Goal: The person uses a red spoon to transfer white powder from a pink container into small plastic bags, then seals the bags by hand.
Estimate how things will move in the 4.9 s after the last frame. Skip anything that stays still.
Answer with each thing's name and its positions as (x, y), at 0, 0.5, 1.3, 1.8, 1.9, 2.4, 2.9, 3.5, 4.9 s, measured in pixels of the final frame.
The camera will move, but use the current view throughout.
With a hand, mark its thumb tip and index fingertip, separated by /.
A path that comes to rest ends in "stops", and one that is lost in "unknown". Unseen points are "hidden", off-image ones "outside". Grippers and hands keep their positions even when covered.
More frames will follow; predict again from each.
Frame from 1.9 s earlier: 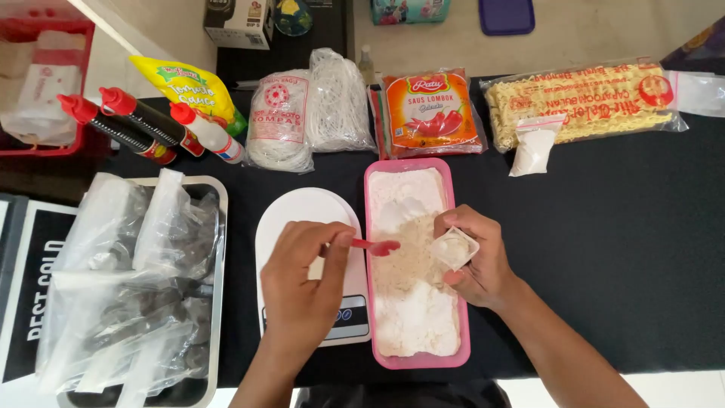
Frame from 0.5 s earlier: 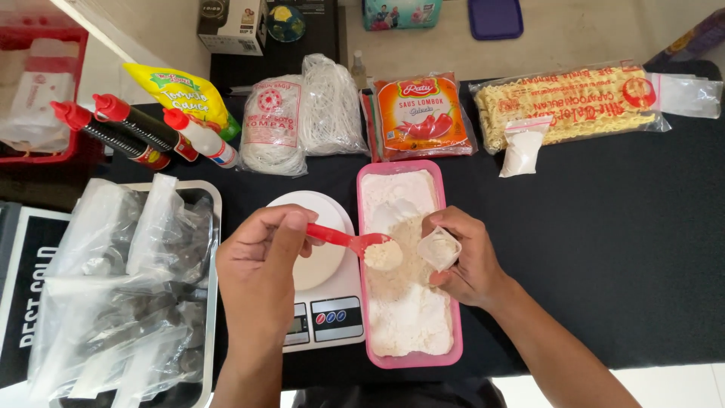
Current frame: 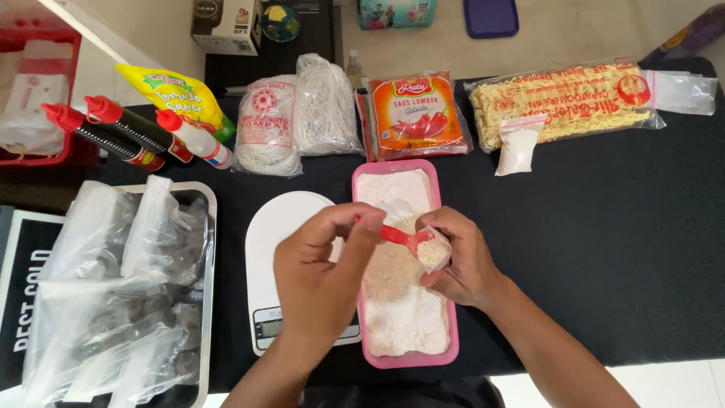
red plastic spoon: (394, 235) (440, 252) (372, 246) (354, 247) (363, 256) (382, 264) (374, 261) (342, 236) (428, 251)
left hand: (375, 218)/(379, 222) (424, 269)/(431, 256) (327, 241)/(334, 236) (329, 242)/(340, 239) (352, 248)/(359, 246) (379, 262)/(388, 257) (366, 254)/(373, 254) (290, 217)/(304, 222) (414, 267)/(425, 268)

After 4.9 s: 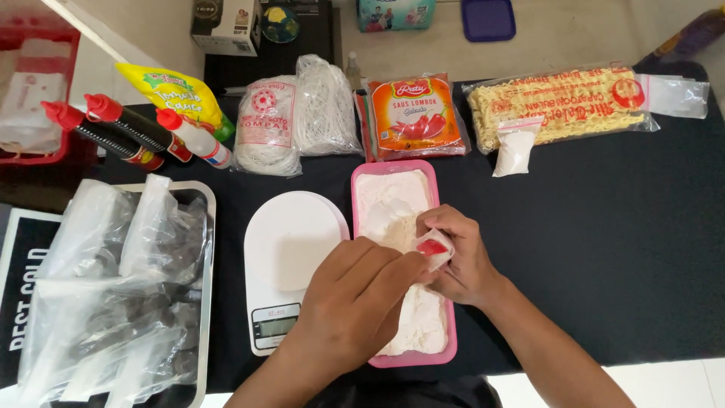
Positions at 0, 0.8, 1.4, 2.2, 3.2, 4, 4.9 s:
red plastic spoon: (427, 249) (369, 275) (374, 242) (386, 265) hidden (393, 232) (393, 237)
small clear zip bag with powder: (435, 248) (440, 250) (440, 250) (443, 245) (457, 238) (465, 234) (434, 238)
left hand: (413, 266)/(424, 267) (357, 271)/(362, 263) (282, 382)/(287, 384) (363, 249)/(375, 246) (393, 235)/(403, 234) (402, 243)/(417, 203) (401, 251)/(405, 197)
right hand: (416, 274)/(431, 226) (430, 278)/(438, 223) (431, 276)/(436, 224) (435, 275)/(437, 219) (450, 267)/(452, 210) (429, 260)/(464, 200) (406, 240)/(421, 221)

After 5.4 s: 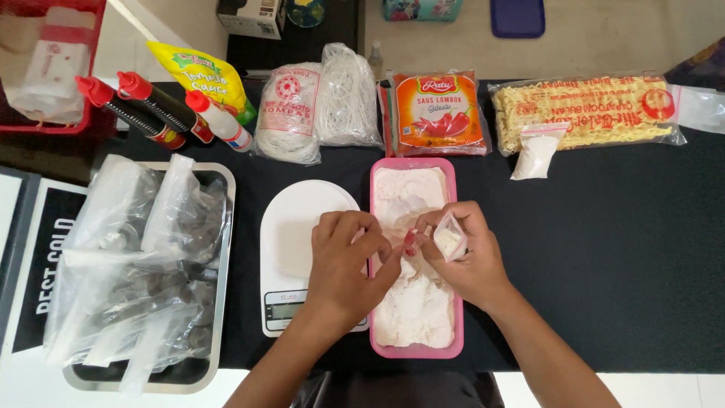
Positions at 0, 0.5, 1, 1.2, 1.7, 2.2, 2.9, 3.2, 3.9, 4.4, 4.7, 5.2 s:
red plastic spoon: (408, 244) (407, 241) (408, 243) (408, 243) (407, 251) (406, 250) (410, 251) (409, 251) (395, 254) (381, 259) (387, 257) (393, 245)
small clear zip bag with powder: (449, 238) (446, 239) (448, 242) (448, 242) (456, 247) (451, 254) (449, 259) (449, 261) (463, 257) (458, 241) (466, 233) (477, 227)
left hand: (402, 249)/(388, 260) (402, 256)/(394, 263) (409, 264)/(394, 260) (408, 263)/(397, 252) (404, 253)/(403, 247) (402, 252)/(402, 248) (408, 265)/(407, 262) (406, 265)/(395, 256) (393, 249)/(400, 238) (381, 249)/(384, 240) (382, 252)/(386, 243) (385, 239)/(392, 235)
right hand: (416, 237)/(436, 222) (419, 234)/(437, 222) (419, 236)/(438, 222) (421, 237)/(438, 223) (425, 240)/(433, 219) (419, 248)/(424, 226) (416, 245)/(418, 244) (415, 246)/(417, 246) (426, 275)/(451, 234) (443, 251)/(433, 212) (444, 247)/(459, 204) (490, 223)/(469, 193)

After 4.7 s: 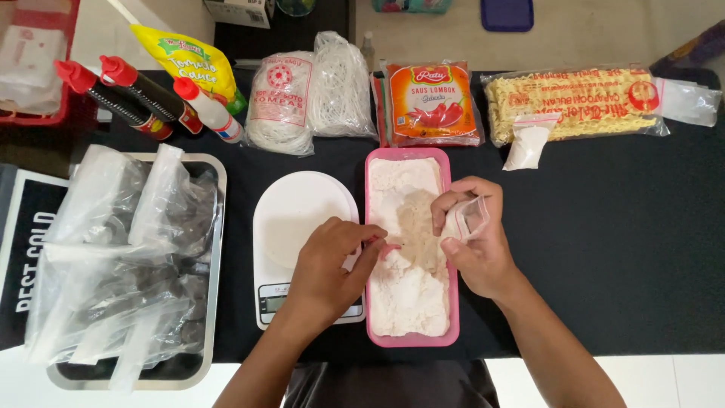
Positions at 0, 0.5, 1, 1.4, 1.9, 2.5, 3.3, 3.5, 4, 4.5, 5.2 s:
red plastic spoon: (386, 247) (392, 235) (415, 213) (387, 177) (397, 242) hidden hidden hidden (384, 244) (387, 239) (391, 231)
small clear zip bag with powder: (463, 222) (474, 216) (479, 212) (472, 221) (474, 234) (450, 254) (436, 244) (449, 241) (460, 237) (442, 242) (450, 239)
left hand: (380, 242)/(384, 233) (383, 230)/(390, 225) (410, 228)/(421, 225) (375, 195)/(390, 185) (393, 258)/(397, 256) (428, 250)/(443, 262) (400, 229)/(432, 237) (431, 237)/(442, 215) (378, 253)/(381, 245) (412, 272)/(415, 239) (381, 252)/(394, 234)
right hand: (441, 237)/(456, 194) (487, 212)/(466, 183) (480, 216)/(466, 175) (447, 234)/(460, 187) (456, 252)/(459, 210) (430, 277)/(426, 231) (435, 262)/(421, 209) (456, 252)/(444, 213) (457, 256)/(452, 211) (442, 263)/(433, 218) (449, 258)/(442, 214)

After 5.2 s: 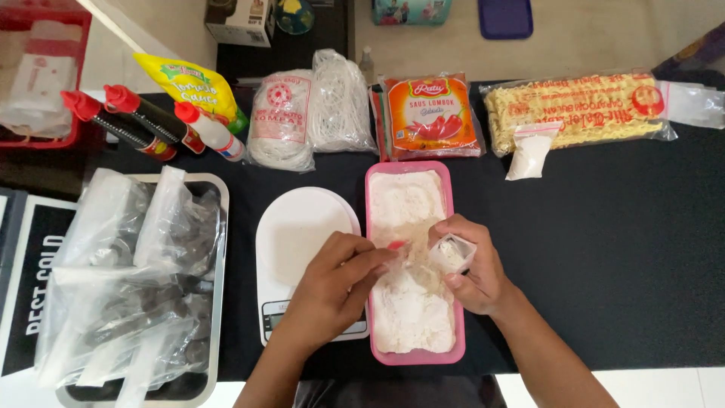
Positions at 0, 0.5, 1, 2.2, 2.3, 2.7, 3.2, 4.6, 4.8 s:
red plastic spoon: (391, 248) (375, 260) (354, 246) (360, 247) (365, 254) (376, 264) (370, 264) (458, 270) (460, 269)
left hand: (381, 270)/(394, 251) (373, 258)/(384, 250) (321, 231)/(339, 235) (332, 247)/(341, 238) (348, 252)/(357, 236) (373, 264)/(380, 252) (362, 258)/(369, 259) (440, 289)/(453, 282) (442, 288)/(453, 278)
right hand: (450, 274)/(442, 229) (448, 277)/(445, 230) (443, 277)/(443, 229) (463, 279)/(440, 234) (465, 276)/(439, 236) (454, 283)/(450, 227) (455, 286)/(447, 231) (438, 282)/(438, 236) (440, 284)/(437, 235)

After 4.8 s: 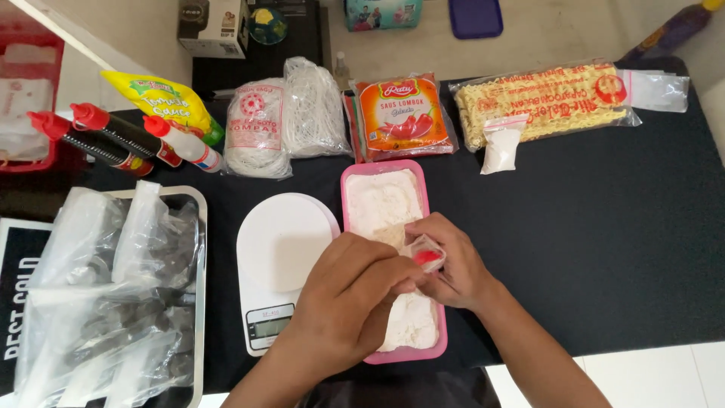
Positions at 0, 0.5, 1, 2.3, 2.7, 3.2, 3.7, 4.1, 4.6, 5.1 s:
red plastic spoon: (423, 258) (321, 246) (358, 264) (333, 255) (361, 240) (414, 251) (416, 255) (329, 247) (361, 264) (344, 256)
left hand: (406, 278)/(417, 267) (272, 240)/(300, 243) (350, 263)/(359, 262) (301, 242)/(318, 244) (328, 225)/(344, 225) (402, 274)/(418, 267) (397, 286)/(415, 269) (296, 248)/(315, 242) (357, 263)/(375, 254) (315, 247)/(331, 245)

